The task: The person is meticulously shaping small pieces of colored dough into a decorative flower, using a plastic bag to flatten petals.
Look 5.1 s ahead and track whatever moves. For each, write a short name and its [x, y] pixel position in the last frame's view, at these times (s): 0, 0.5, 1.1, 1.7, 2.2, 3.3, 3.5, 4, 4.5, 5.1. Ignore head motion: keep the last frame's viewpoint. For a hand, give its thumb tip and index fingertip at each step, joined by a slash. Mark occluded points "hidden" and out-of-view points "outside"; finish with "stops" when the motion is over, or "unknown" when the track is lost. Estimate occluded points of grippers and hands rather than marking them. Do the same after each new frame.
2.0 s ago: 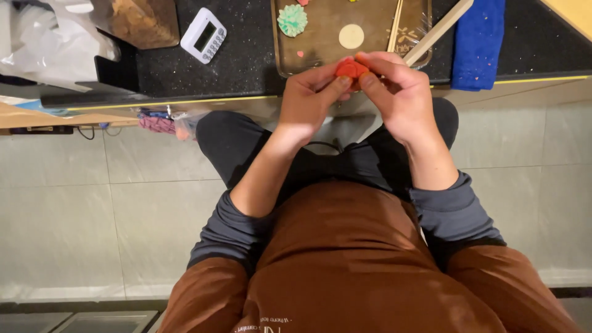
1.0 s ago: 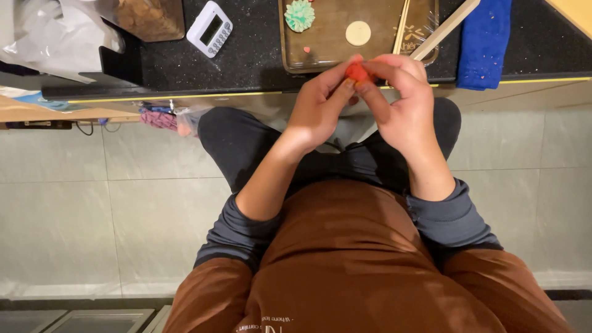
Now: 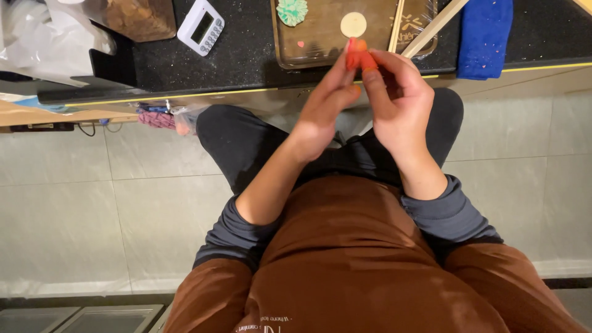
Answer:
red dough ball: [360, 60] [356, 68] [363, 68] [336, 73] [359, 96] [353, 96] [346, 93] [356, 96] [388, 64] [379, 72]
small red dough scrap: hidden hidden hidden hidden hidden hidden hidden hidden [317, 50] [302, 41]
left hand: [357, 87]/[353, 43] [356, 79]/[354, 57] [353, 99]/[328, 45] [338, 78]/[341, 65] [348, 98]/[348, 86] [345, 96]/[348, 84] [336, 94]/[344, 88] [343, 102]/[345, 89] [320, 52]/[321, 45] [304, 57]/[314, 39]
right hand: [370, 70]/[371, 53] [375, 82]/[367, 61] [365, 74]/[404, 32] [380, 75]/[374, 53] [359, 99]/[362, 91] [350, 96]/[351, 92] [372, 88]/[366, 63] [357, 96]/[354, 93] [396, 61]/[388, 45] [390, 75]/[377, 61]

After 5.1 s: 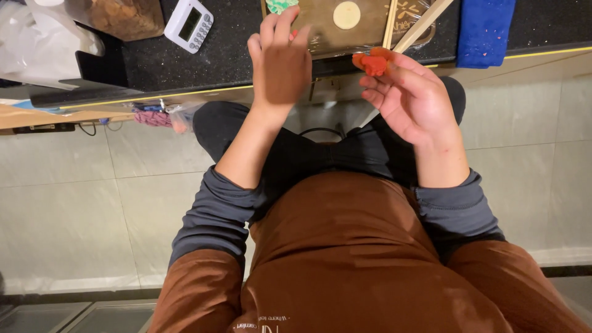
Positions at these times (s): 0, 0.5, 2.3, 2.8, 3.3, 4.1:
red dough ball: [374, 65] [352, 69] hidden hidden hidden hidden
left hand: [297, 50]/[307, 31] [349, 74]/[349, 58] [260, 56]/[306, 15] [239, 61]/[283, 16] [282, 110]/[314, 34] [298, 83]/[314, 69]
right hand: [386, 68]/[371, 53] [369, 79]/[361, 54] [352, 46]/[315, 33] [278, 112]/[264, 58] [246, 138]/[259, 61] [289, 79]/outside

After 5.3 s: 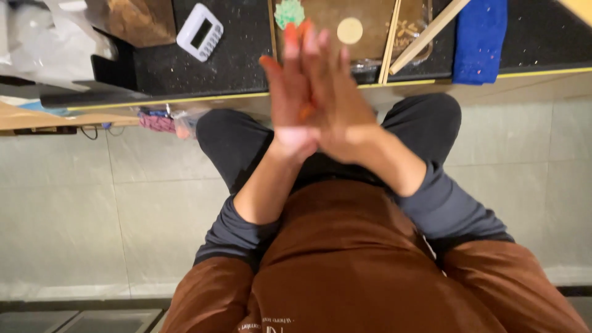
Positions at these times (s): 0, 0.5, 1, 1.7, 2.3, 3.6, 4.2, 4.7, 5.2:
red dough ball: hidden [363, 73] [413, 76] [422, 73] [379, 102] [356, 118] [339, 120] [340, 105] [338, 108]
cream dough disc: [350, 31] [350, 31] [357, 26] [368, 40] [369, 97] [353, 115] [342, 112] [342, 99] [335, 101]
left hand: [280, 80]/[297, 26] [315, 34]/[314, 6] [351, 35]/[347, 25] [369, 38]/[362, 25] [372, 110]/[372, 80] [327, 86]/[347, 60] [319, 67]/[349, 50] [303, 60]/[349, 35] [307, 56]/[357, 46]
right hand: [286, 132]/[296, 63] [381, 35]/[360, 31] [416, 75]/[414, 52] [419, 76]/[433, 52] [379, 106]/[422, 62] [364, 117]/[370, 91] [350, 117]/[368, 68] [343, 113]/[345, 86] [341, 109]/[344, 81]

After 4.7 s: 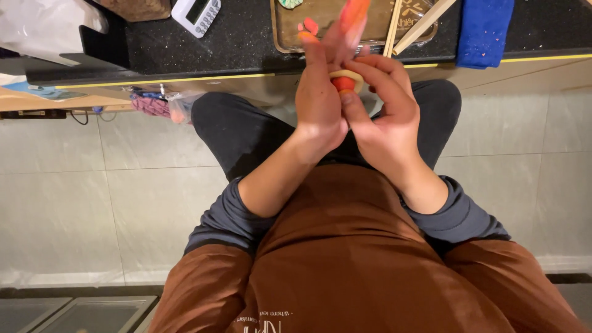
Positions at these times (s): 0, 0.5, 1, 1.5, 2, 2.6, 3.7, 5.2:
red dough ball: [344, 84] [342, 87] [346, 86] [349, 84] [349, 72] [350, 66] [322, 17] outside
cream dough disc: [347, 77] [340, 78] [345, 77] [350, 75] [350, 63] [354, 57] [321, 8] outside
left hand: [307, 35]/[354, 10] [310, 31]/[362, 22] [317, 31]/[369, 29] [335, 28]/[359, 16] [323, 22]/[360, 3] [337, 11]/[370, 8] outside outside
right hand: [348, 92]/[350, 64] [346, 87]/[350, 56] [348, 81]/[341, 64] [358, 82]/[359, 59] [358, 71]/[356, 49] [364, 62]/[380, 36] [322, 4]/outside outside

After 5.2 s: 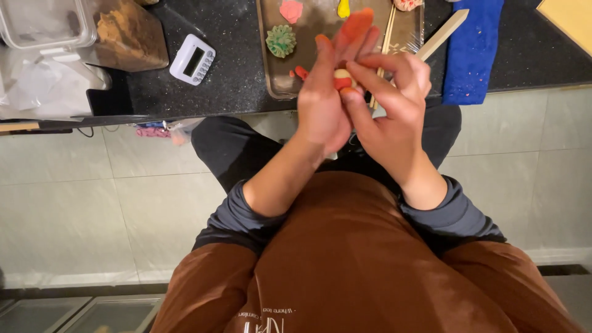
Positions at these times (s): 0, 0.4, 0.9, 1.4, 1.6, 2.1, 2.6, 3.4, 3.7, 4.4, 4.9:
red dough ball: [342, 83] [345, 82] [336, 82] [329, 80] [329, 78] [326, 71] hidden hidden [329, 75] stops
cream dough disc: [342, 74] [349, 77] [340, 74] [330, 71] [330, 68] [327, 62] hidden hidden [327, 66] stops
left hand: [319, 41]/[361, 17] [332, 43]/[366, 33] [314, 45]/[351, 25] [306, 40]/[346, 23] [307, 42]/[344, 18] [302, 34]/[347, 20] [317, 32]/[359, 30] [316, 40]/[349, 30] [304, 39]/[334, 14] [306, 40]/[347, 30] [309, 42]/[341, 25]
right hand: [351, 79]/[348, 67] [350, 83]/[353, 69] [344, 78]/[335, 61] [339, 76]/[334, 57] [334, 71]/[333, 61] [335, 72]/[335, 46] [337, 72]/[325, 66] [329, 70]/[321, 67] [331, 72]/[330, 50] [333, 66]/[330, 62] [330, 68]/[326, 60]

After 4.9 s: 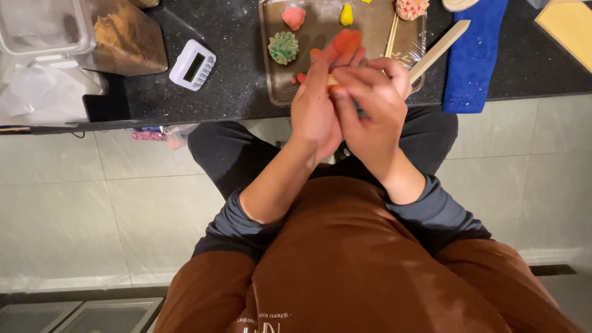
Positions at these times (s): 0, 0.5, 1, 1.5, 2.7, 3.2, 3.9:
left hand: [316, 55]/[348, 38] [324, 49]/[358, 41] [317, 47]/[360, 31] [309, 45]/[357, 39] [304, 49]/[346, 30] [322, 53]/[349, 46] [341, 83]/[336, 63]
right hand: [339, 83]/[335, 74] [343, 85]/[339, 80] [346, 85]/[346, 71] [344, 90]/[344, 69] [340, 87]/[347, 55] [340, 83]/[334, 75] [445, 45]/[440, 77]

